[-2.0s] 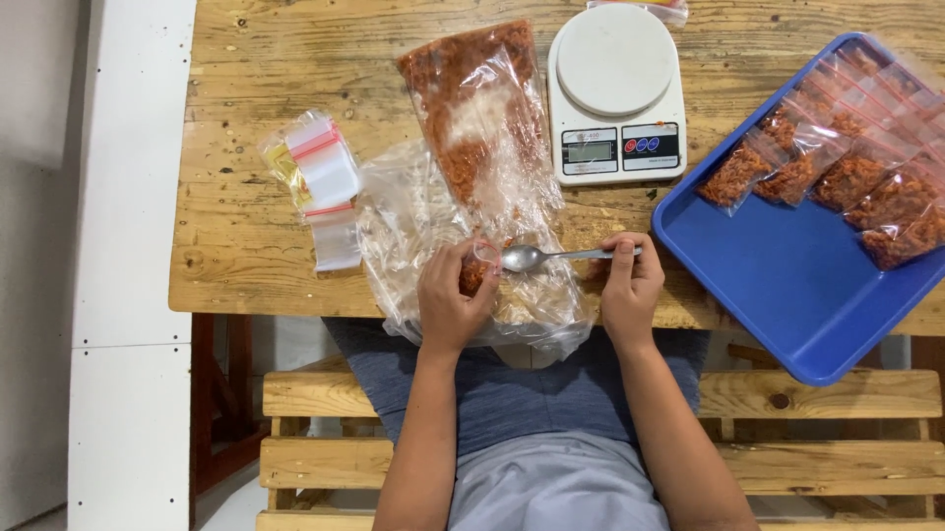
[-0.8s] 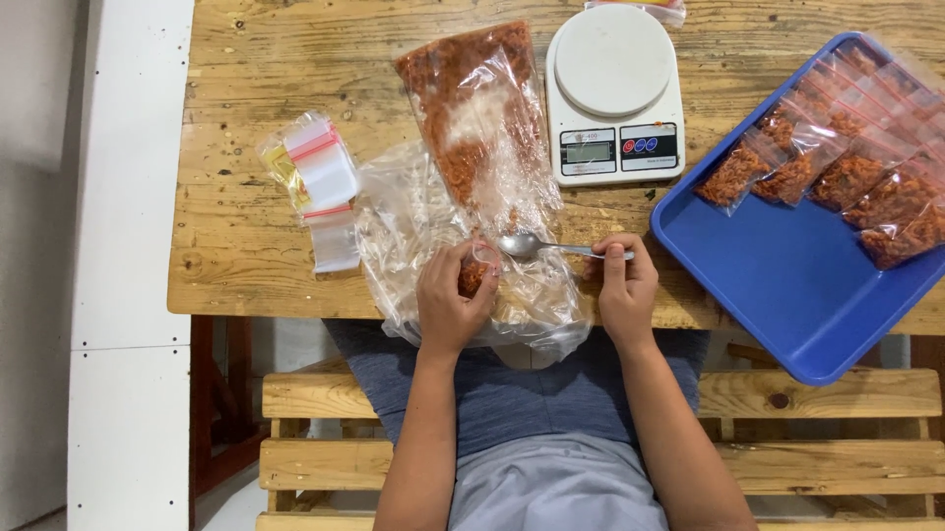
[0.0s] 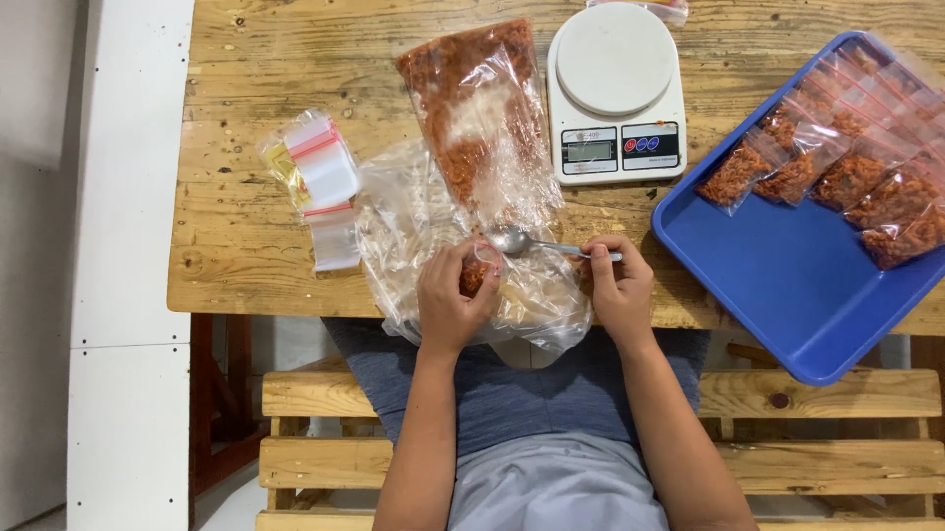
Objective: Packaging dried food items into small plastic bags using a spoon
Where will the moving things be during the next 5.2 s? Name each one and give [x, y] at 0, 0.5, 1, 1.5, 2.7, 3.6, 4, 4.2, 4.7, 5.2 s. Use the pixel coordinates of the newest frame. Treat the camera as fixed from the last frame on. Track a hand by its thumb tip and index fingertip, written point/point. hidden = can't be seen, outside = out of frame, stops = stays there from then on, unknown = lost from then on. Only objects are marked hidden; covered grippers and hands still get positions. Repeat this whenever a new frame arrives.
metal spoon: [555, 246] [556, 246] [556, 247] [559, 244] [573, 248] [576, 243] [579, 247] [575, 252] [568, 257] [578, 219]
right hand: [602, 242]/[586, 250] [607, 240]/[590, 250] [603, 240]/[586, 250] [613, 239]/[594, 248] [637, 241]/[616, 251] [642, 242]/[621, 250] [658, 250]/[630, 255] [654, 253]/[626, 257] [646, 267]/[614, 263] [623, 242]/[604, 241]

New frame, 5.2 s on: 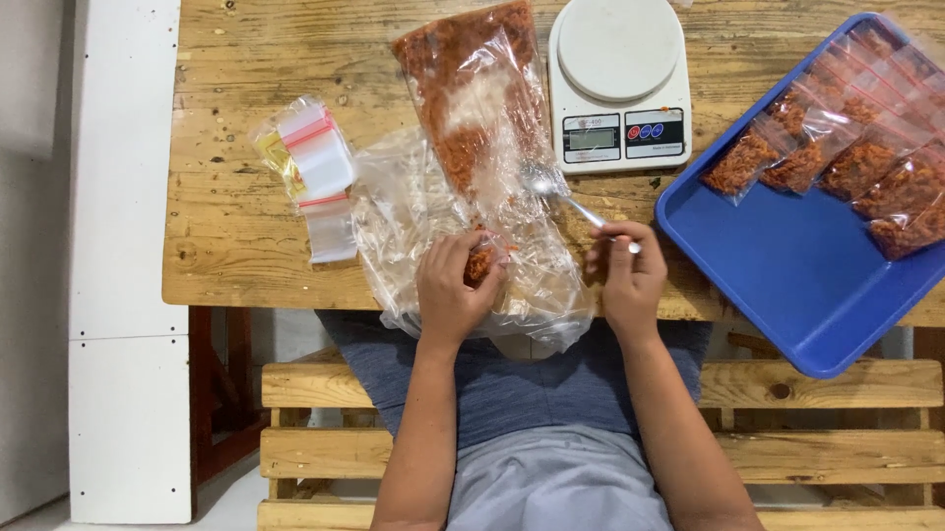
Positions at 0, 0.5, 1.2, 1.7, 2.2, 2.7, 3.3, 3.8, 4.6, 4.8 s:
metal spoon: [579, 209] [552, 199] [519, 216] [534, 212] [528, 203] [518, 219] [541, 205] [511, 210] [525, 202] [522, 204]
right hand: [625, 233]/[605, 231] [575, 241]/[571, 201] [563, 247]/[544, 227] [602, 237]/[579, 222] [577, 241]/[556, 224] [577, 248]/[551, 234] [604, 235]/[580, 221] [561, 252]/[540, 235] [574, 243]/[549, 223] [571, 242]/[552, 216]

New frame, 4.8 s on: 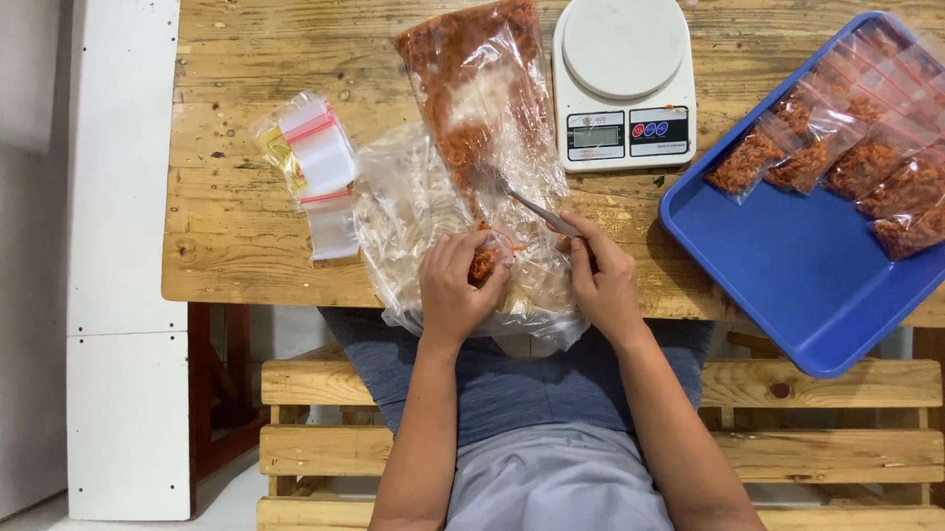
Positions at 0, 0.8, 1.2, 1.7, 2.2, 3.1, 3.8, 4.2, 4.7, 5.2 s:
metal spoon: [526, 202] [520, 212] [520, 211] [520, 215] [525, 213] [525, 204] [533, 193] [517, 212] [535, 207] [558, 221]
right hand: [575, 241]/[556, 214] [564, 245]/[547, 225] [563, 244]/[546, 221] [571, 244]/[551, 232] [589, 239]/[567, 230] [565, 244]/[547, 224] [583, 238]/[565, 210] [564, 246]/[545, 226] [593, 238]/[572, 221] [595, 238]/[614, 252]

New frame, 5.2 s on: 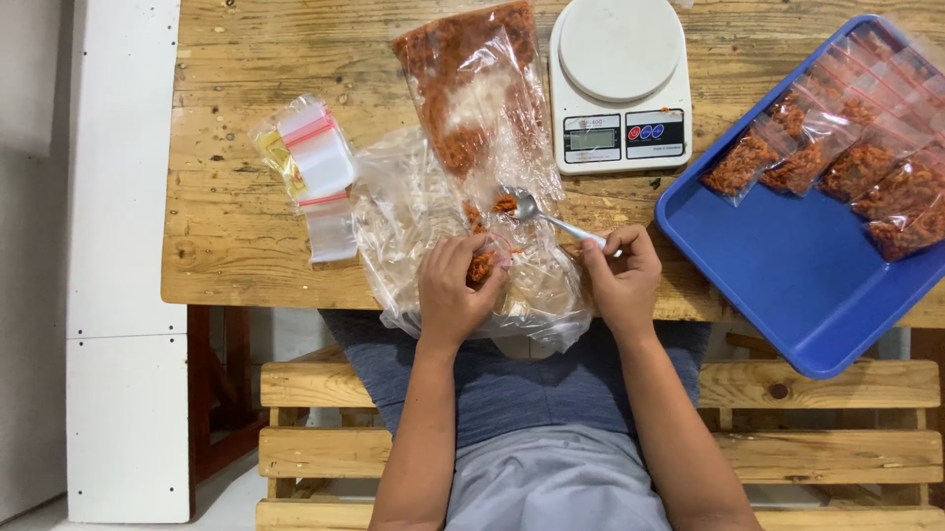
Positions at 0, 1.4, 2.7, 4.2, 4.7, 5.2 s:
metal spoon: [555, 223] [572, 244] [566, 257] [561, 264] stops
left hand: [507, 265]/[490, 242] [509, 265]/[492, 238] [511, 268]/[493, 241] [515, 285]/[507, 242] stops
right hand: [592, 240]/[611, 253] [618, 243]/[644, 253] [610, 252]/[588, 267] [596, 252]/[580, 274] [596, 248]/[579, 268] [594, 245]/[577, 265]

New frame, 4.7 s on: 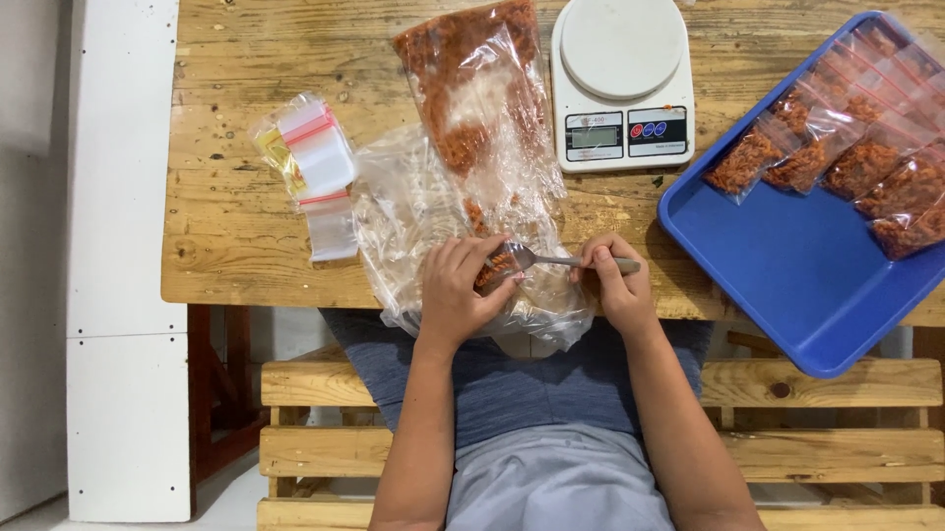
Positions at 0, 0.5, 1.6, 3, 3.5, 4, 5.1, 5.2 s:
right hand: [597, 246]/[581, 266] [595, 243]/[578, 263] [593, 243]/[576, 263] [593, 241]/[577, 261] [593, 241]/[577, 261] [592, 241]/[576, 261] [634, 247]/[599, 259] [635, 246]/[602, 258]

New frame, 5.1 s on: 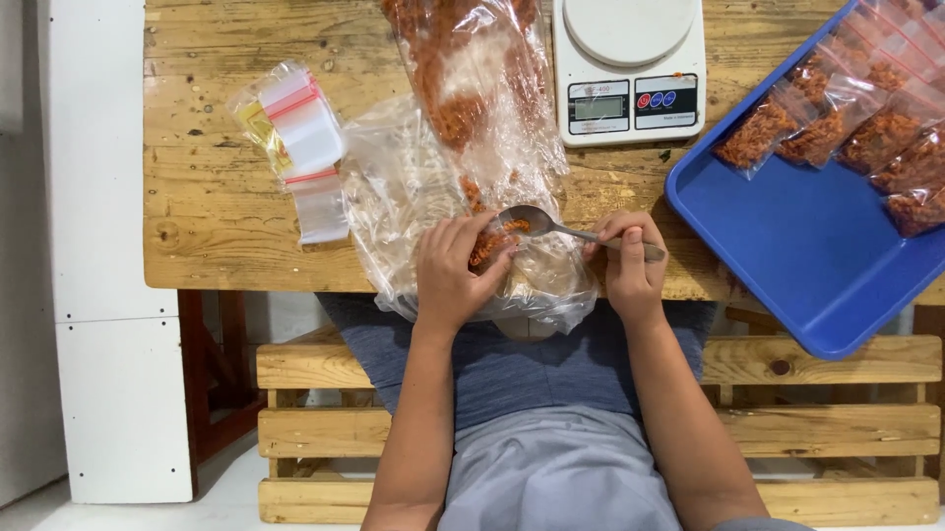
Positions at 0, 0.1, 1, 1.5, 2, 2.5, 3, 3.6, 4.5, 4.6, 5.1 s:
metal spoon: [579, 235] [580, 234] [587, 214] [556, 208] [555, 210] [552, 210] [549, 213] [549, 213] [546, 214] [546, 214] [554, 211]
left hand: [515, 251]/[498, 216] [515, 251]/[496, 216] [514, 243]/[488, 211] stops
right hand: [640, 227]/[603, 241] [641, 226]/[606, 239] [642, 228]/[609, 223] [578, 223]/[557, 222] [574, 227]/[554, 224] [574, 227]/[554, 226] [568, 229]/[546, 226] [566, 231]/[545, 226] [563, 230]/[548, 231] [563, 230]/[548, 232] [575, 223]/[555, 229]

